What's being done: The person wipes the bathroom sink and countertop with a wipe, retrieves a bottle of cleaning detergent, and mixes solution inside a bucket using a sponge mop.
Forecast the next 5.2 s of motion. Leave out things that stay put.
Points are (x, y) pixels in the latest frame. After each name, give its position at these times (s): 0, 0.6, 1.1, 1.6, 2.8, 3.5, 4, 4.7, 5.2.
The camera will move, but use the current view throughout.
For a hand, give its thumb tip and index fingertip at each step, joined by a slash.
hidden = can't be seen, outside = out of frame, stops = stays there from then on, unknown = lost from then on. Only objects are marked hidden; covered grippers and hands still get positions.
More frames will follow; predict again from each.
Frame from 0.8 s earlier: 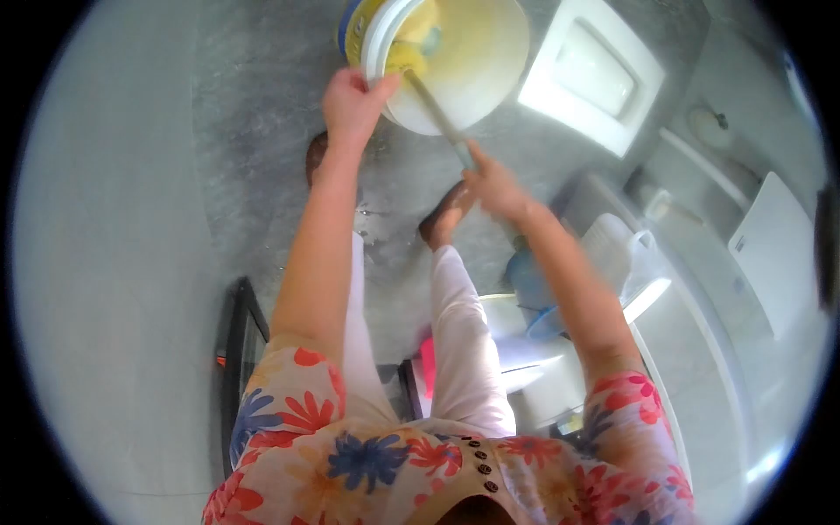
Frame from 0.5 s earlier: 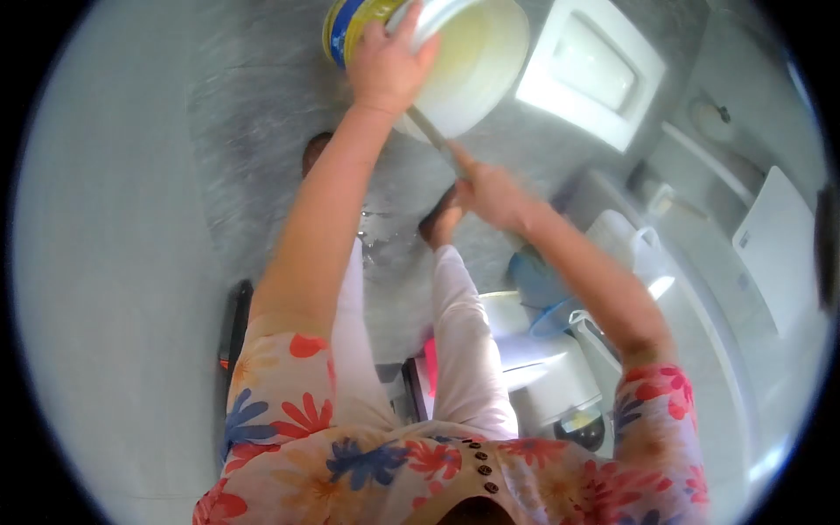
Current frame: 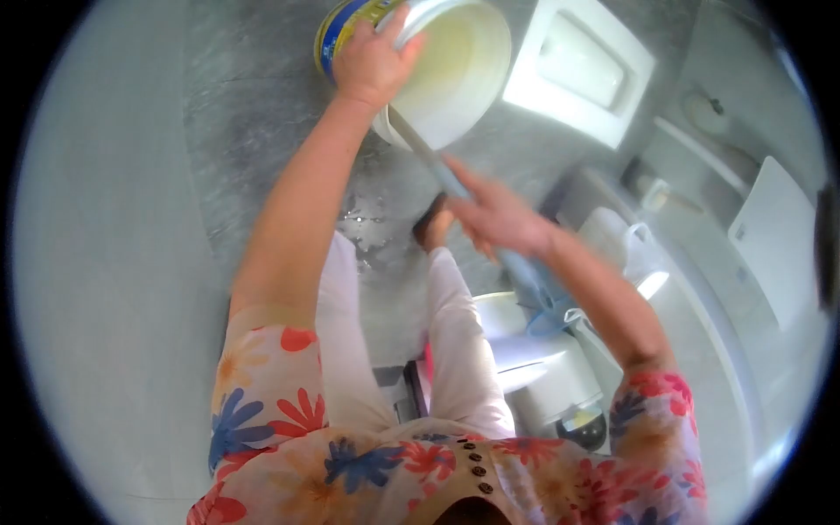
white bucket with yellow and blue label: (415, 63) (446, 81) (454, 106) (455, 118) (446, 110) (441, 129) (434, 106) (444, 89) (461, 95)
long-handled yellow sponge mop: (441, 171) (453, 143) (497, 112) (500, 127) (444, 173) (462, 169) (449, 172) (481, 129) (450, 171)
left hand: (427, 43)/(416, 14) (436, 44)/(422, 17) (437, 66)/(428, 44) (433, 83)/(424, 63) (461, 95)/(470, 76) (428, 89)/(415, 47) (390, 146)/(374, 140) (459, 70)/(447, 41) (474, 78)/(467, 47)
right hand: (467, 219)/(460, 174) (496, 167)/(479, 131) (518, 158)/(498, 122) (530, 166)/(516, 138) (471, 217)/(469, 182) (486, 213)/(483, 182) (473, 210)/(472, 180) (496, 170)/(491, 137) (480, 203)/(475, 168)

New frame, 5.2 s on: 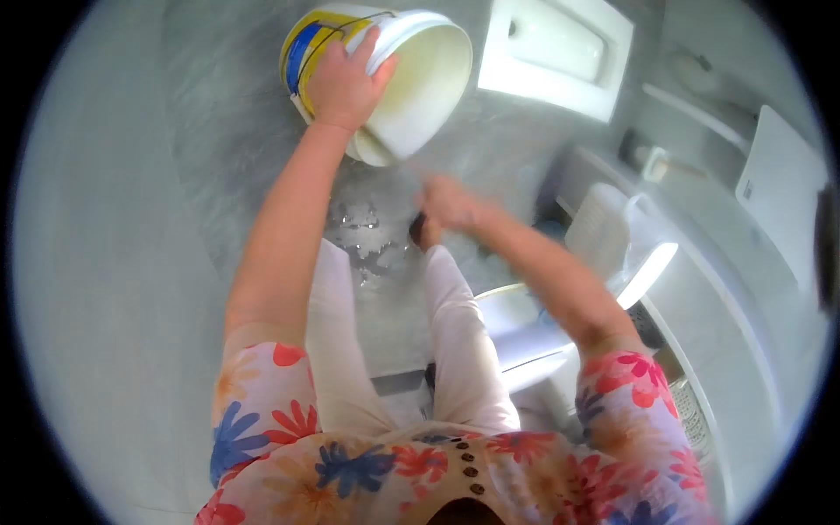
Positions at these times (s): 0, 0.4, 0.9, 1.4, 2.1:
white bucket with yellow and blue label: (378, 81) (384, 79) (373, 73) (389, 87) (399, 94)
long-handled yellow sponge mop: (396, 163) (465, 123) (429, 112) (405, 168) (440, 195)
left hand: (387, 60)/(372, 31) (390, 57)/(379, 28) (362, 44)/(345, 22) (397, 52)/(383, 28) (411, 59)/(400, 35)
right hand: (434, 191)/(426, 155) (506, 179)/(492, 144) (454, 151)/(443, 118) (445, 206)/(434, 165) (489, 244)/(478, 204)

